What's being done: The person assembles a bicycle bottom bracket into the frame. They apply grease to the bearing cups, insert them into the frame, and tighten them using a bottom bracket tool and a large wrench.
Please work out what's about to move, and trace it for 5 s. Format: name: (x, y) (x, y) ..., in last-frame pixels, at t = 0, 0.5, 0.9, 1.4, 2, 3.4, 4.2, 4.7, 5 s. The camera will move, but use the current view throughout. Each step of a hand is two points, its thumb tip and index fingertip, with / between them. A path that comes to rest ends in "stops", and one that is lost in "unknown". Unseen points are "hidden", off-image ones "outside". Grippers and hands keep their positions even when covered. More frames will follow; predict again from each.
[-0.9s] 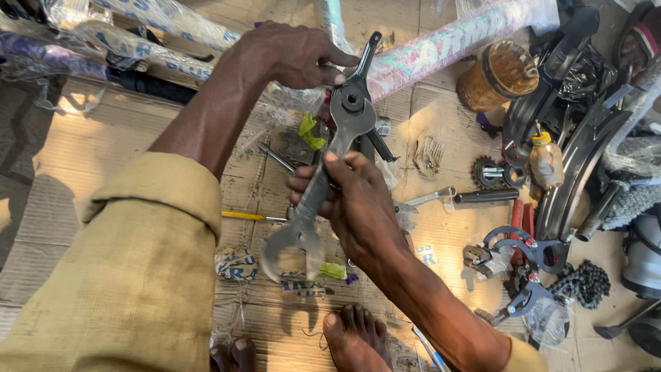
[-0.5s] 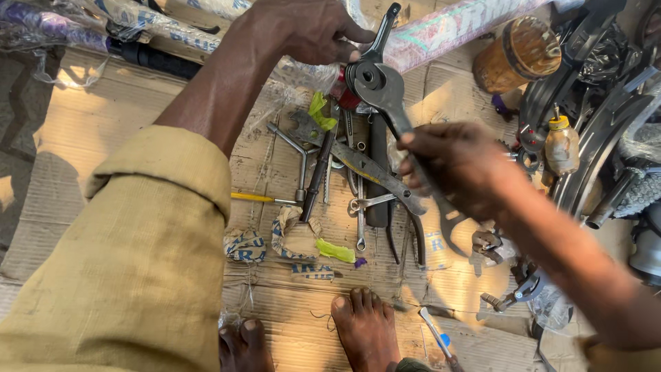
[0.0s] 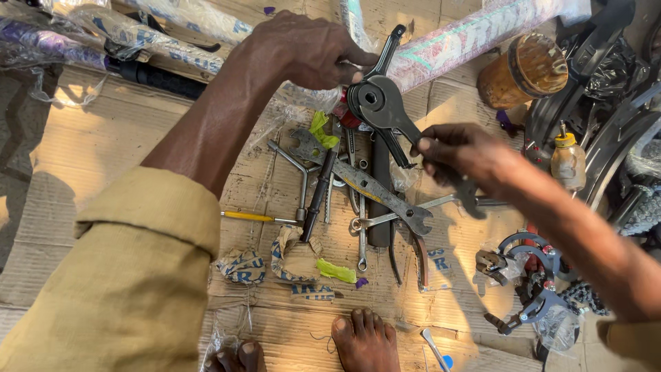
large double-ended flat wrench: (424, 145) (404, 42) (448, 143) (325, 177) (393, 191) (443, 149) (426, 145) (429, 139) (437, 107)
left hand: (357, 81)/(368, 62) (325, 73)/(355, 76) (339, 64)/(372, 25) (355, 54)/(376, 13) (361, 80)/(382, 23) (363, 66)/(375, 18) (384, 40)/outside (393, 25)/(376, 39) (395, 27)/(379, 42)
right hand: (420, 143)/(417, 158) (341, 328)/(344, 317) (402, 231)/(406, 222) (340, 144)/(334, 147) (381, 153)/(376, 177) (442, 161)/(418, 117) (431, 156)/(405, 106) (424, 149)/(401, 105) (433, 122)/(404, 93)

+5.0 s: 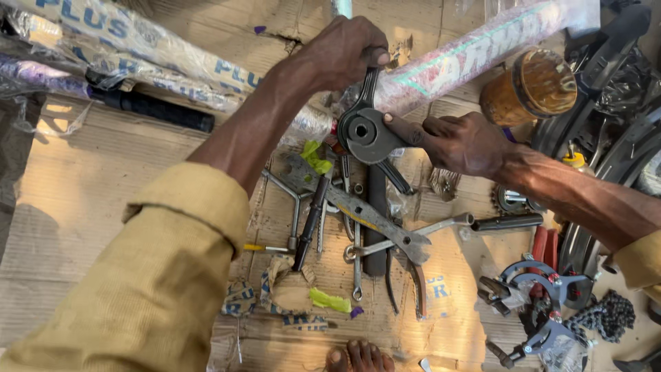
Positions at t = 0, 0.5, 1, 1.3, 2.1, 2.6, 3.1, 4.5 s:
large double-ended flat wrench: (434, 136) (430, 118) (457, 141) (438, 188) (420, 174) (423, 158) (396, 96) (422, 166)
black two-armed bottom bracket tool: (360, 130) (360, 136) (356, 132) (356, 131) (356, 132) (363, 119) (365, 146) (366, 132)
left hand: (389, 56)/(373, 71) (387, 64)/(373, 74) (384, 59)/(375, 69) (382, 58)/(375, 67) (382, 61)/(373, 68) (382, 44)/(369, 58) (377, 73)/(374, 77) (371, 174)/(368, 55)
right hand: (429, 150)/(400, 123) (426, 128)/(391, 115) (435, 150)/(420, 126) (430, 172)/(422, 173) (406, 171)/(397, 129) (419, 158)/(397, 117) (428, 137)/(392, 101) (413, 170)/(390, 129)

